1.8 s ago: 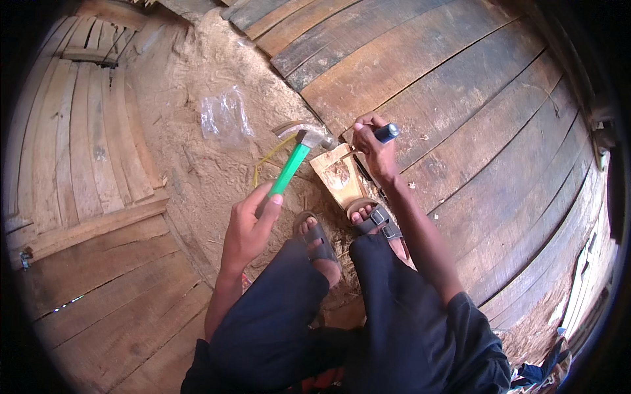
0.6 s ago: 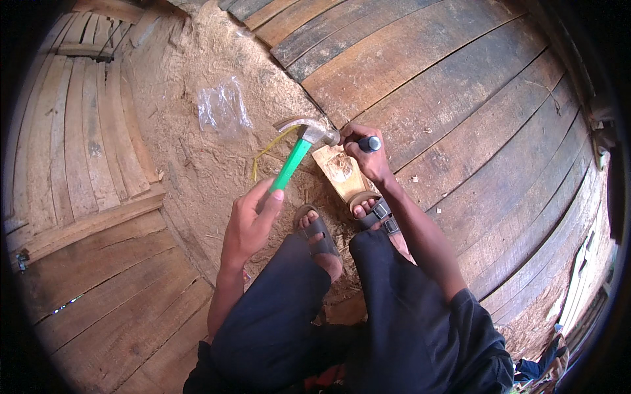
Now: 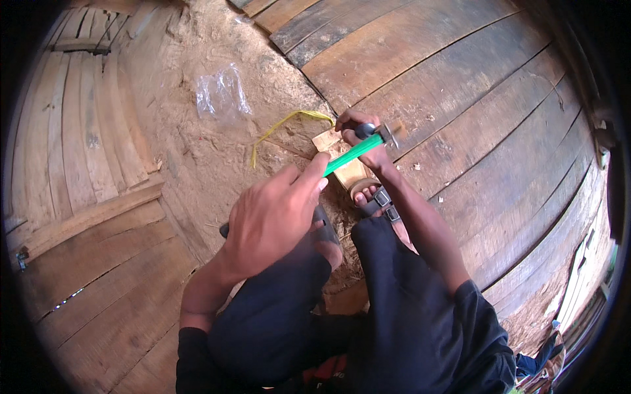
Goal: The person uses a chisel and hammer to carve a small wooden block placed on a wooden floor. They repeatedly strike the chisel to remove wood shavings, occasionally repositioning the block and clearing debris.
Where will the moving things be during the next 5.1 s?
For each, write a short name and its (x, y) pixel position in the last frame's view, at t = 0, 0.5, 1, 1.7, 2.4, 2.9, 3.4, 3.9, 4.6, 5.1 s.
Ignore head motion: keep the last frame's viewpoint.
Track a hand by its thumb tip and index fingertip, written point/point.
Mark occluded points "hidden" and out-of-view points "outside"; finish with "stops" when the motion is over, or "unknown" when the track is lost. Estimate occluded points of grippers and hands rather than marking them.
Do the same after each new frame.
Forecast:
green-handled claw hammer: (337, 164) (350, 162) (330, 146) (336, 136) (330, 120) (332, 109) (325, 115) (265, 119) (178, 199) hidden
blue-handled chisel: (360, 133) (356, 128) (362, 129) (362, 126) (365, 116) (362, 111) (352, 116) (376, 122) (490, 160) hidden
left hand: (313, 187)/(317, 159) (328, 189)/(333, 156) (307, 170)/(317, 136) (316, 160)/(315, 131) (314, 150)/(311, 124) (317, 135)/(315, 107) (313, 130)/(310, 106) (259, 140)/(261, 132) (186, 215)/(192, 204) unknown
right hand: (342, 132)/(338, 127) (335, 130)/(334, 125) (344, 124)/(342, 122) (342, 122)/(340, 119) (348, 114)/(344, 117) (345, 113)/(341, 114) (334, 115)/(333, 116) (364, 109)/(359, 111) (466, 150)/(463, 130) unknown

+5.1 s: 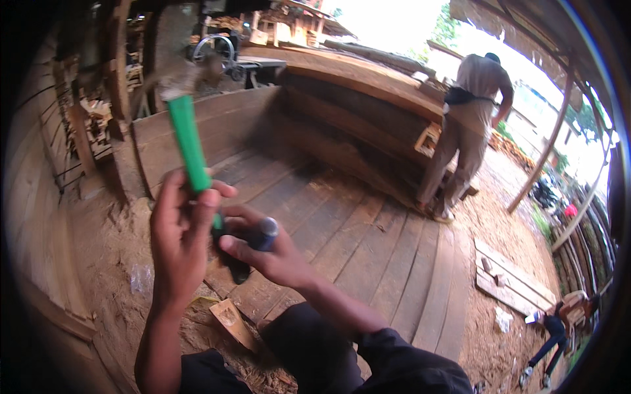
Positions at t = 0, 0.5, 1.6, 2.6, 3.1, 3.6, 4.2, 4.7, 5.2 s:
green-handled claw hammer: (194, 163) (228, 228) (208, 246) (205, 250) (213, 248) stops
blue-handled chisel: (258, 239) (269, 268) (252, 283) (249, 283) (252, 280) stops
right hand: (223, 247)/(212, 224) (245, 252)/(242, 256) (225, 266)/(225, 270) stops

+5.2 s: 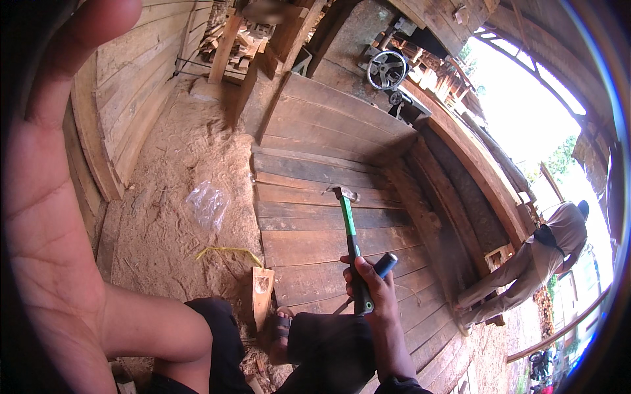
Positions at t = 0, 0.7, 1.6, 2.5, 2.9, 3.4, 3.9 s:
green-handled claw hammer: (351, 235) (356, 235) (354, 237) (345, 236) (316, 207) (250, 190) (237, 232)
blue-handled chisel: (368, 281) (371, 282) (372, 281) (360, 271) (321, 245) (340, 247) (279, 259)
right hand: (361, 260)/(346, 261) (367, 259)/(352, 260) (366, 260)/(350, 261) (349, 260)/(338, 265) (310, 239)/(309, 248) (325, 237)/(320, 233) (270, 254)/(270, 256)

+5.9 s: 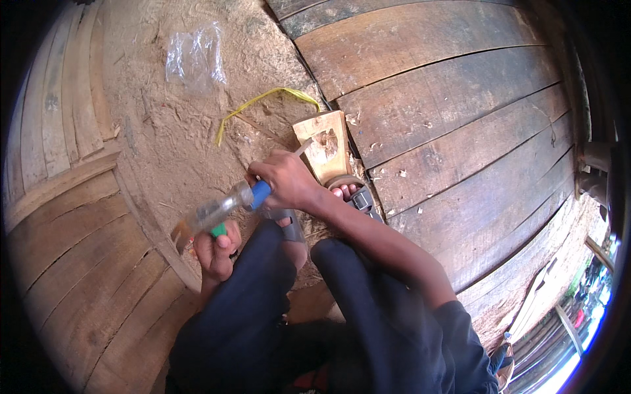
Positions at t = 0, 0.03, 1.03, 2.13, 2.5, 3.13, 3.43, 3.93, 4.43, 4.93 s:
green-handled claw hammer: (218, 230) (216, 234) (194, 241) (212, 222) (188, 246) (218, 226) (207, 222) (214, 220) (208, 221) (214, 218)
blue-handled chisel: (276, 178) (275, 178) (267, 166) (265, 166) (262, 164) (269, 168) (310, 191) (382, 155) (361, 125) (357, 125)
left hand: (220, 240)/(229, 239) (219, 243)/(227, 241) (197, 243)/(212, 245) (200, 239)/(218, 242) (196, 244)/(219, 250) (218, 231)/(223, 236) (200, 225)/(220, 233) (209, 221)/(226, 230) (200, 226)/(220, 230) (205, 226)/(226, 230)
right hand: (260, 192)/(258, 181) (259, 190)/(258, 179) (251, 173)/(250, 166) (246, 165)/(251, 159) (245, 165)/(252, 160) (250, 168)/(250, 150) (292, 201)/(283, 180) (385, 139)/(377, 133) (356, 107)/(352, 110) (337, 113)/(335, 91)

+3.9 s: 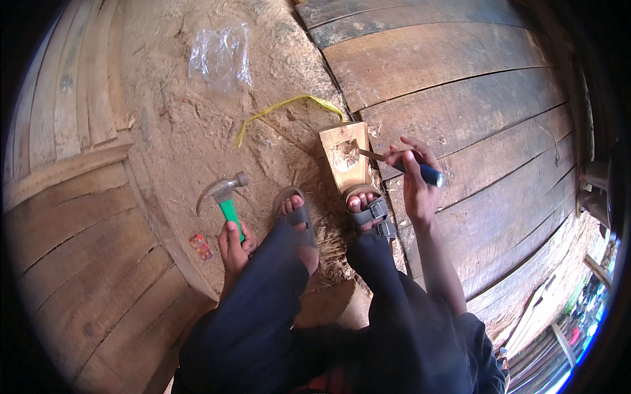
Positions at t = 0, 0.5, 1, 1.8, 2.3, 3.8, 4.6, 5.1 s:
green-handled claw hammer: (233, 220) (227, 220) (234, 218) (243, 198) (282, 159) (305, 129) (324, 118) (262, 118)
blue-handled chisel: (404, 166) (387, 138) (383, 137) (367, 142) (358, 132) (359, 129) (360, 126) (378, 92)
left hand: (228, 220)/(244, 231) (218, 225)/(238, 230) (224, 225)/(244, 230) (240, 211)/(249, 211) (300, 169)/(291, 146) (307, 142)/(294, 137) (316, 128)/(299, 129) (261, 129)/(259, 138)
right hand: (408, 152)/(400, 146) (385, 120)/(380, 122) (366, 124)/(364, 103) (342, 130)/(344, 140) (334, 126)/(341, 137) (333, 123)/(337, 132) (330, 117)/(334, 127) (356, 85)/(358, 93)

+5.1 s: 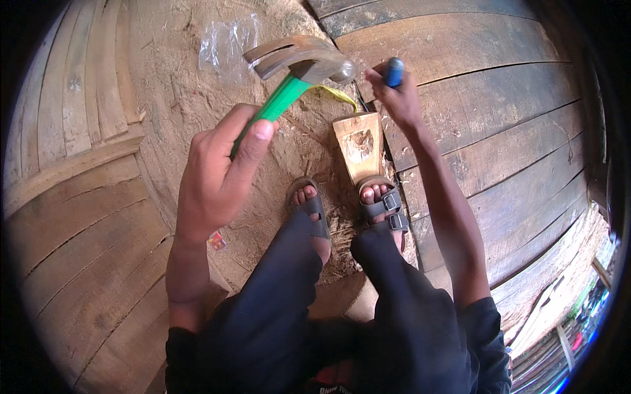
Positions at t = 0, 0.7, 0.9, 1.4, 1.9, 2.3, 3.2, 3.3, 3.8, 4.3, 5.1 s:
green-handled claw hammer: (270, 111) (254, 159) (248, 155) (252, 165) (259, 163) (239, 161) (262, 158) (261, 160) (272, 156) (296, 32) (339, 24)
blue-handled chisel: (390, 83) (375, 122) (380, 95) (375, 135) (372, 93) (409, 106) (417, 176) (414, 180) (442, 146) (411, 96) (391, 105)
tapered wooden block with carved hollow: (361, 153) (357, 156) (360, 131) (358, 131) (369, 136) (355, 141) (372, 143) stops
left hand: (269, 123)/(268, 131) (262, 164)/(258, 175) (256, 162)/(256, 174) (258, 172)/(257, 187) (261, 171)/(266, 183) (241, 168)/(249, 179) (266, 164)/(271, 175) (267, 165)/(272, 175) (275, 169)/(279, 161) (296, 45)/(295, 49) (336, 44)/(329, 45)
right hand: (367, 76)/(370, 83) (360, 125)/(362, 112) (363, 98)/(364, 85) (371, 125)/(350, 107) (356, 99)/(337, 90) (396, 103)/(392, 88) (396, 177)/(409, 183) (394, 182)/(407, 187) (426, 136)/(426, 134) (400, 86)/(395, 80) (373, 98)/(374, 101)

